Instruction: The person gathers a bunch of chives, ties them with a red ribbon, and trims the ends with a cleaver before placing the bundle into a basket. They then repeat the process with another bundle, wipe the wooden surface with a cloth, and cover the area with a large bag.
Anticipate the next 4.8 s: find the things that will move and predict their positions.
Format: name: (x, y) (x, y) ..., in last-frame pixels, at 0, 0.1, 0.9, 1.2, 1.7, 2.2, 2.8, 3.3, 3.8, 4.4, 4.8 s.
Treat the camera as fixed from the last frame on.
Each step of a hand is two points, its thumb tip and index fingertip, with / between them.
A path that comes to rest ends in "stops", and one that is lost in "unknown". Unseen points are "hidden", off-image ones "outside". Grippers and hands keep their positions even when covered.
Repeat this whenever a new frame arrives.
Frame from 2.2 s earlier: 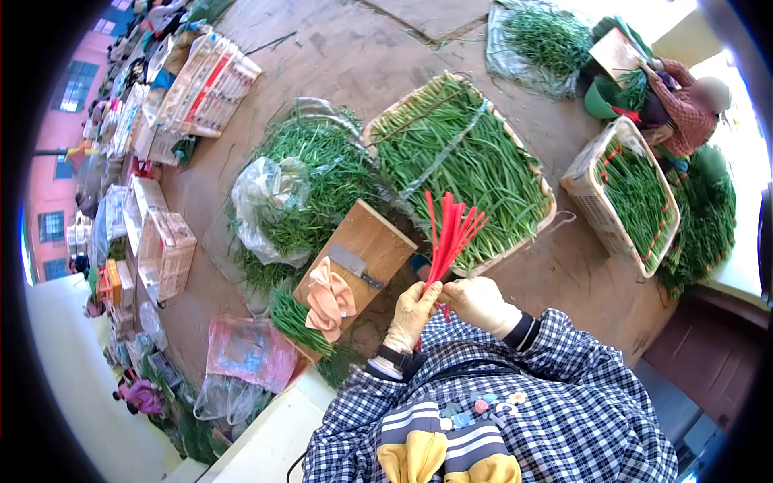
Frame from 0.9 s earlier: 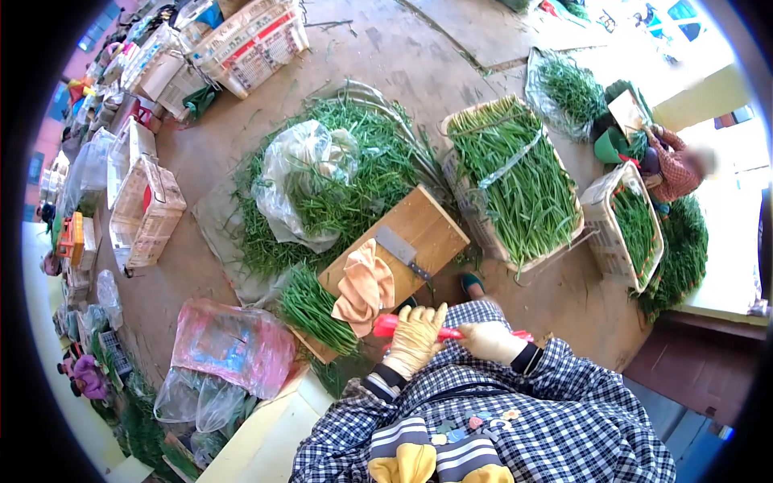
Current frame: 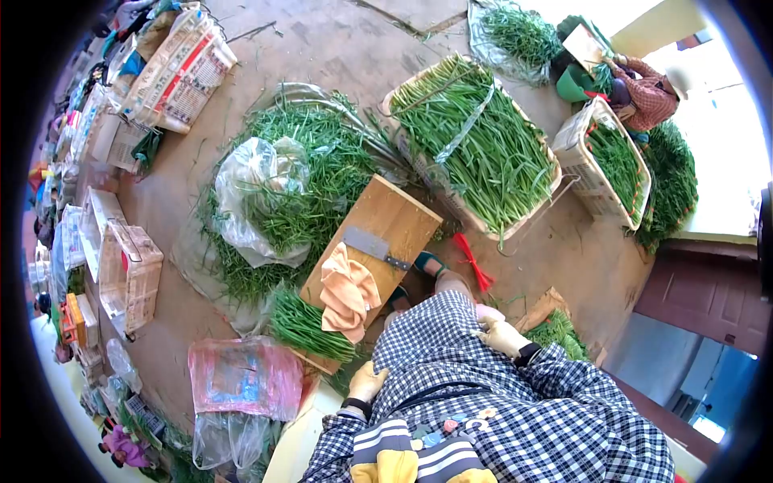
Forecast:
peach towel: (348, 292) (348, 292) (348, 292) (348, 292) (348, 292) (348, 292) (348, 292) (348, 292) (341, 294) (345, 304) (321, 329)
left hand: (387, 366)/(377, 365) (384, 368)/(375, 366) (418, 398)/(421, 390) (403, 406)/(408, 401) (407, 386)/(411, 387) (424, 320)/(424, 324) (418, 311)/(417, 314) (420, 331)/(423, 330) (413, 327)/(417, 325) (357, 340)/(337, 353) (324, 414)/(316, 412)
right hand: (472, 330)/(479, 320) (475, 332)/(481, 324) (517, 356)/(513, 354) (503, 373)/(498, 370) (443, 315)/(438, 316) (415, 326)/(415, 323) (421, 328)/(422, 325) (409, 316)/(407, 312) (374, 312)/(355, 308) (345, 328)/(335, 327) (355, 372)/(340, 381)

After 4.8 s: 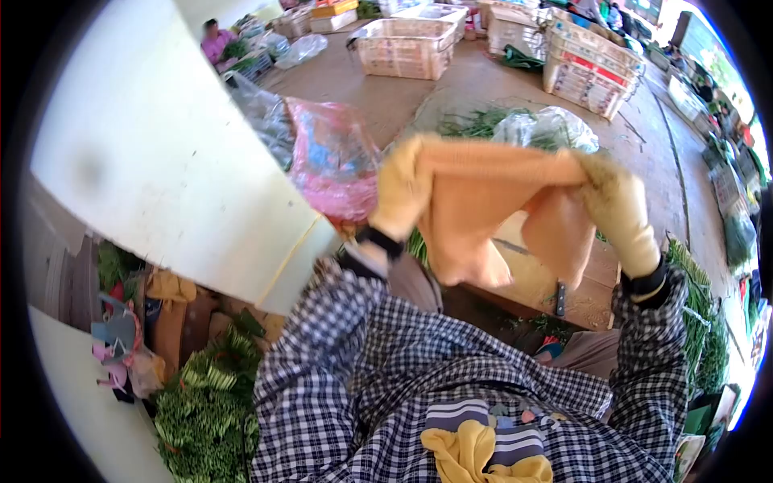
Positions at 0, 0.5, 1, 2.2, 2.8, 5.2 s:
peach towel: (498, 199) (388, 295) (415, 328) stops
strip of clear plastic tape: (696, 314) (696, 314) (696, 314) (696, 314) (680, 306) (696, 341)
cleaver: (560, 293) (560, 293) (571, 261) (575, 263) (569, 264) (569, 264)
left hand: (426, 154)/(436, 137) (366, 368)/(366, 352) (439, 208)/(428, 181) (467, 237)/(436, 203) (537, 280)/(547, 241) (531, 339)/(541, 323)
right hand: (581, 177)/(570, 147) (511, 349)/(509, 340) (537, 289)/(540, 283) (559, 297)/(577, 285) (648, 323)/(650, 325) (704, 364)/(704, 358)

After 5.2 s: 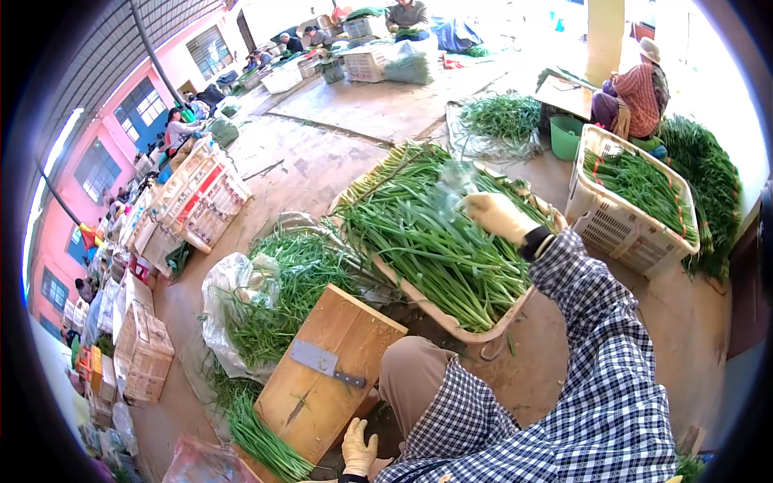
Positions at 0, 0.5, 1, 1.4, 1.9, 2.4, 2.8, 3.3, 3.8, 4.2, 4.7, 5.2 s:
strip of clear plastic tape: (454, 187) (561, 172) (593, 265) (503, 274) (516, 345) (463, 394) (440, 397) (361, 394) (330, 418) (300, 445) (309, 423) (301, 367)
left hand: (376, 434)/(363, 419) (377, 436)/(366, 423) (381, 435)/(373, 422) (392, 429)/(385, 415) (375, 433)/(370, 422) (458, 403)/(451, 370) (428, 403)/(430, 397) (354, 394)/(368, 393) (337, 421)/(346, 416) (305, 446)/(301, 424) (292, 473)/(286, 449) (299, 454)/(300, 443)
right hand: (472, 202)/(465, 199) (575, 177)/(572, 172) (601, 264)/(600, 264) (531, 301)/(524, 285) (532, 361)/(525, 351) (502, 387)/(483, 390) (493, 358)/(472, 380) (450, 381)/(442, 363) (339, 426)/(313, 399) (310, 436)/(297, 425) (311, 407)/(304, 405) (293, 355)/(289, 353)

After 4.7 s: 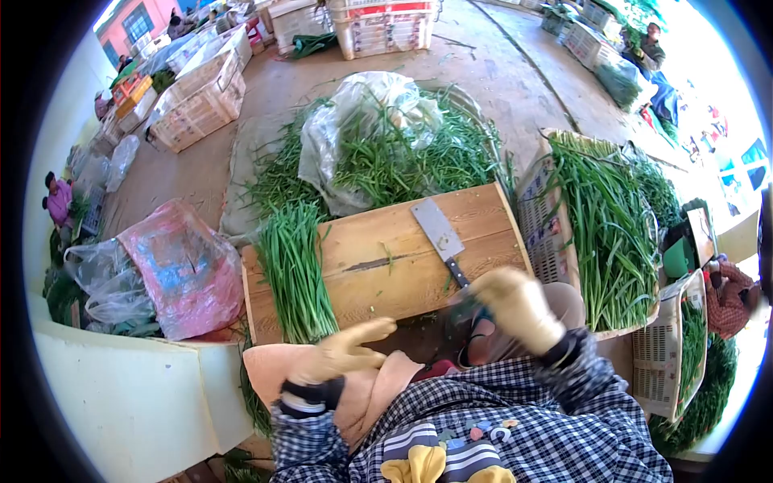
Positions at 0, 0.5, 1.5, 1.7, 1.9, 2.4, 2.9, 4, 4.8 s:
strip of clear plastic tape: (463, 308) (465, 239) (503, 194) (502, 198) (501, 199) (502, 199) hidden hidden hidden
left hand: (377, 351)/(380, 314) (390, 328)/(399, 316) (502, 226)/(510, 199) (499, 223)/(499, 198) (496, 223)/(497, 199) (496, 222)/(499, 198) (444, 156)/(441, 157) (546, 290)/(551, 265) (524, 292)/(528, 269)
right hand: (485, 294)/(480, 287) (478, 224)/(474, 218) (505, 192)/(502, 192) (506, 193)/(503, 192) (513, 193)/(506, 191) (525, 181)/(523, 174) (588, 250)/(585, 239) (583, 311)/(596, 306) (631, 279)/(652, 247)

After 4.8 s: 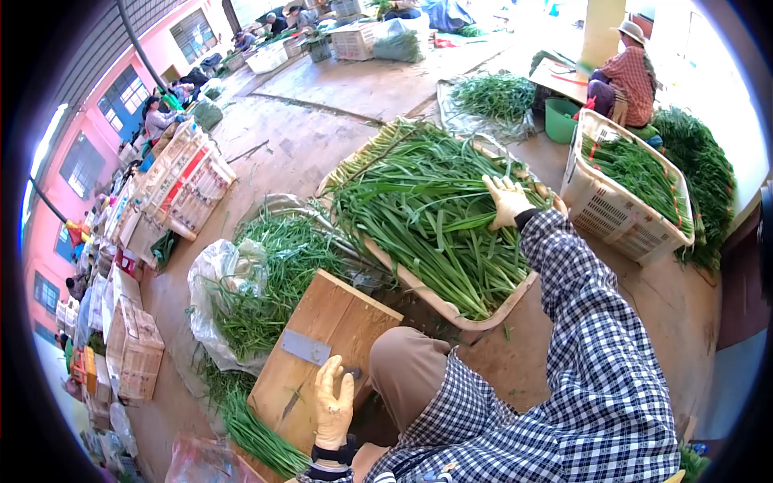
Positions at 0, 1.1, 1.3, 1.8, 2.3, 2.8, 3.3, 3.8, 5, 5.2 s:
bunch of chives: hidden hidden hidden hidden hidden (469, 270) (465, 273) (432, 273) (337, 349) (310, 355)
left hand: (349, 375)/(338, 355) (369, 386)/(357, 369) (362, 394)/(350, 377) (350, 400)/(341, 386) (356, 384)/(352, 372) (359, 359)/(355, 345) (410, 316)/(410, 301) (448, 291)/(452, 295) (344, 391)/(359, 385) (332, 422)/(338, 398)
right hand: (493, 225)/(486, 175) (465, 301)/(472, 280) (471, 299)/(476, 275) (457, 308)/(463, 305) (461, 306)/(474, 295) (449, 310)/(474, 297) (478, 295)/(470, 294) (446, 350)/(458, 315) (416, 363)/(390, 350) (353, 368)/(320, 338)

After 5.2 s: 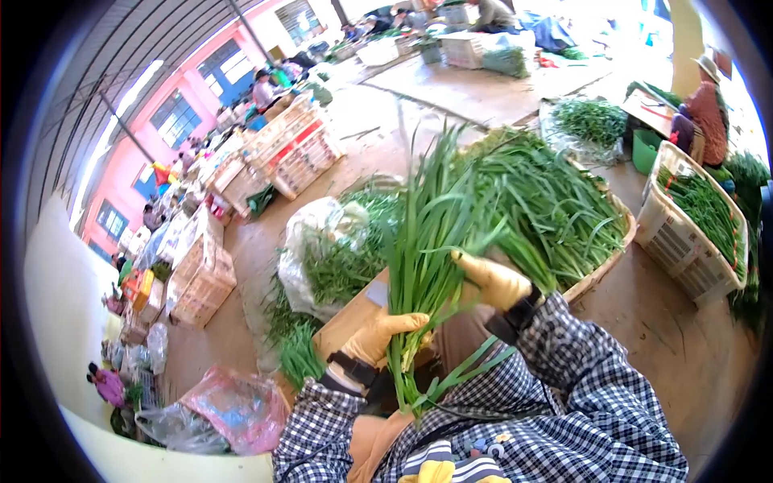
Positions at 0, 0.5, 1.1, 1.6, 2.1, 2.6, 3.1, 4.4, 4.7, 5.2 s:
bunch of chives: (423, 260) (302, 279) (303, 307) (275, 385) (271, 409) (270, 411) (267, 408) (285, 398) (285, 396) (270, 404)
left hand: (425, 313)/(433, 300) (349, 330)/(342, 311) (325, 317)/(326, 303) (256, 374)/(259, 372) (235, 410)/(238, 409) (234, 412)/(238, 411) (235, 409)/(240, 409) (249, 398)/(252, 397) (250, 397)/(253, 395) (233, 397)/(239, 398)
right hand: (452, 278)/(432, 253) (314, 318)/(311, 300) (313, 327)/(300, 292) (367, 375)/(358, 353) (334, 381)/(332, 384) (368, 378)/(368, 378) (345, 369)/(343, 350) (352, 339)/(359, 335) (353, 355)/(358, 349) (369, 370)/(369, 361)

